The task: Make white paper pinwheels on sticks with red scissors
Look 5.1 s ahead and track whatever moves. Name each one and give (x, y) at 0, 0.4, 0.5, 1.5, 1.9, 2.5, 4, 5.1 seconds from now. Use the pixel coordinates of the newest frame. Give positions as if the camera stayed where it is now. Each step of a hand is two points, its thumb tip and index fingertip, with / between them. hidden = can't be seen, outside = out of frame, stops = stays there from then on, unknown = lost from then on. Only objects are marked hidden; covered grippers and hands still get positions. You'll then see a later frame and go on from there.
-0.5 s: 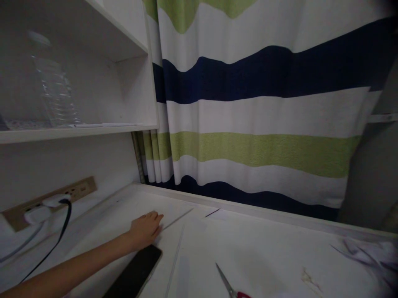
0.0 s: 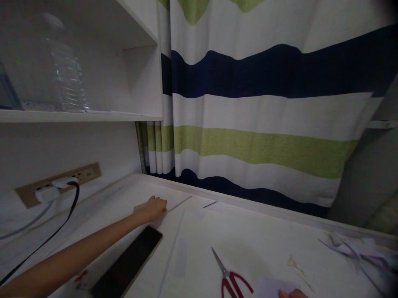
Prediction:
red-handled scissors: (226, 274) (226, 274) (226, 274) (226, 274) (226, 274) (226, 274) (228, 275) (247, 233)
creased white paper square: hidden hidden hidden (236, 257) (235, 264) (233, 231) (224, 230) (226, 236)
thin white paper stick: (180, 224) (183, 241) (187, 233) (189, 225) (189, 225) (189, 225) hidden hidden

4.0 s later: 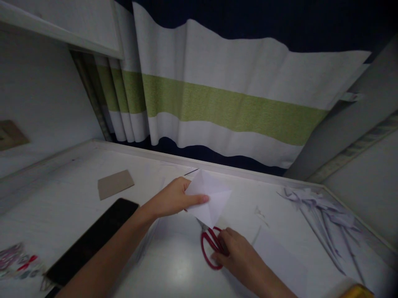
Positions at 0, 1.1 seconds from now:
red-handled scissors: (208, 234) (240, 201)
left hand: (209, 198)/(204, 206) (205, 203)/(196, 216)
right hand: (219, 253)/(218, 248) (221, 208)/(228, 216)

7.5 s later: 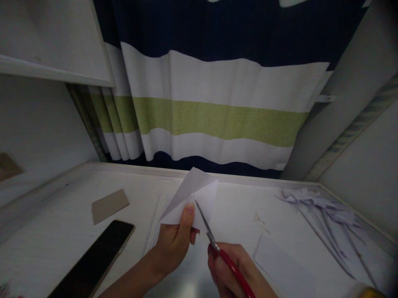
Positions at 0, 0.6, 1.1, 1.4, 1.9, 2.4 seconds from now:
red-handled scissors: hidden hidden (230, 234) (259, 216) (263, 212) (252, 221)
creased white paper square: (192, 199) (192, 198) (172, 187) (208, 227) (227, 205) (218, 209)
left hand: (191, 206)/(193, 241) (190, 205)/(192, 240) (177, 196)/(175, 212) (201, 227)/(198, 220) (233, 254)/(224, 263) (219, 231)/(217, 264)

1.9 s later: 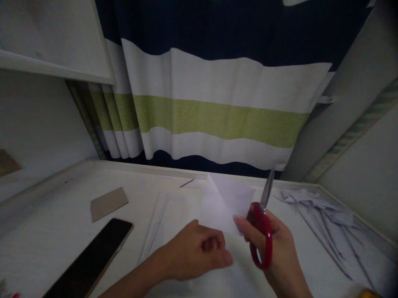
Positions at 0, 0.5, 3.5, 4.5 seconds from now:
red-handled scissors: (262, 212) (251, 221) hidden hidden
creased white paper square: (226, 204) (217, 209) (186, 190) (193, 196)
left hand: (231, 254)/(222, 262) (218, 231)/(215, 264) (188, 210)/(190, 247) (196, 219)/(195, 260)
right hand: (235, 219)/(244, 219) (223, 228)/(230, 229) unknown

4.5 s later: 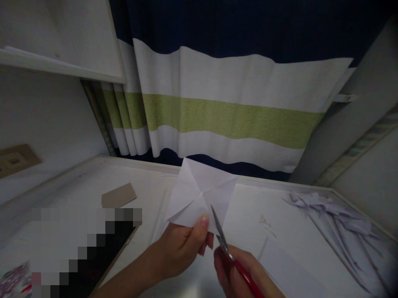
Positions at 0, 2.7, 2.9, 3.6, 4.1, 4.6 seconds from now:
red-handled scissors: hidden hidden hidden hidden (262, 220) (271, 217)
creased white paper square: (202, 195) (205, 197) (205, 198) (204, 197) (195, 190) (218, 221)
left hand: (205, 217)/(204, 258) (207, 221)/(200, 258) (206, 223)/(200, 260) (207, 221)/(200, 258) (195, 213)/(187, 231) (205, 236)/(207, 249)

